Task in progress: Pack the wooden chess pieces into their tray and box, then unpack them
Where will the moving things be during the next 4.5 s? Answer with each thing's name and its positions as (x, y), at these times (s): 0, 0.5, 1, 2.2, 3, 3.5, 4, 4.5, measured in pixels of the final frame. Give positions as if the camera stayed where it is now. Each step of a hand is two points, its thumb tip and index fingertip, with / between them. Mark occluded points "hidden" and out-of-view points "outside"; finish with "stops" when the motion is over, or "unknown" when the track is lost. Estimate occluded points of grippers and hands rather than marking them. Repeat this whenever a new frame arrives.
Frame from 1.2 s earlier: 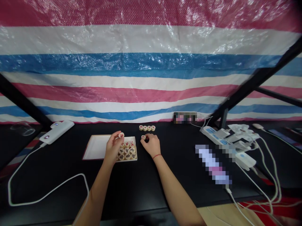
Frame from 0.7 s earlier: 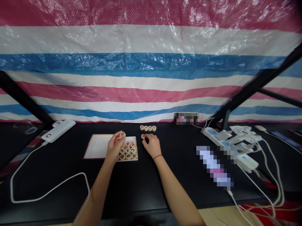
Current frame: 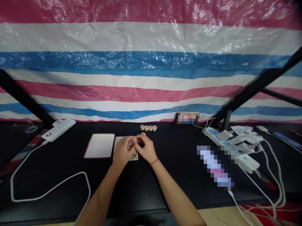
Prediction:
round wooden chess piece: (134, 139) (143, 134) (144, 133) (143, 131) stops
left hand: (133, 143)/(133, 138) (131, 142)/(132, 137) (131, 142)/(132, 137) (131, 143)/(132, 138) (124, 140)/(127, 137) (125, 142)/(124, 144) (124, 141)/(124, 141) (124, 143)/(123, 145)
right hand: (136, 141)/(136, 139) (144, 137)/(142, 135) (144, 136)/(143, 133) (144, 133)/(142, 130) (140, 136)/(137, 133) (135, 138)/(133, 141) (136, 138)/(133, 137) (130, 145)/(128, 145)

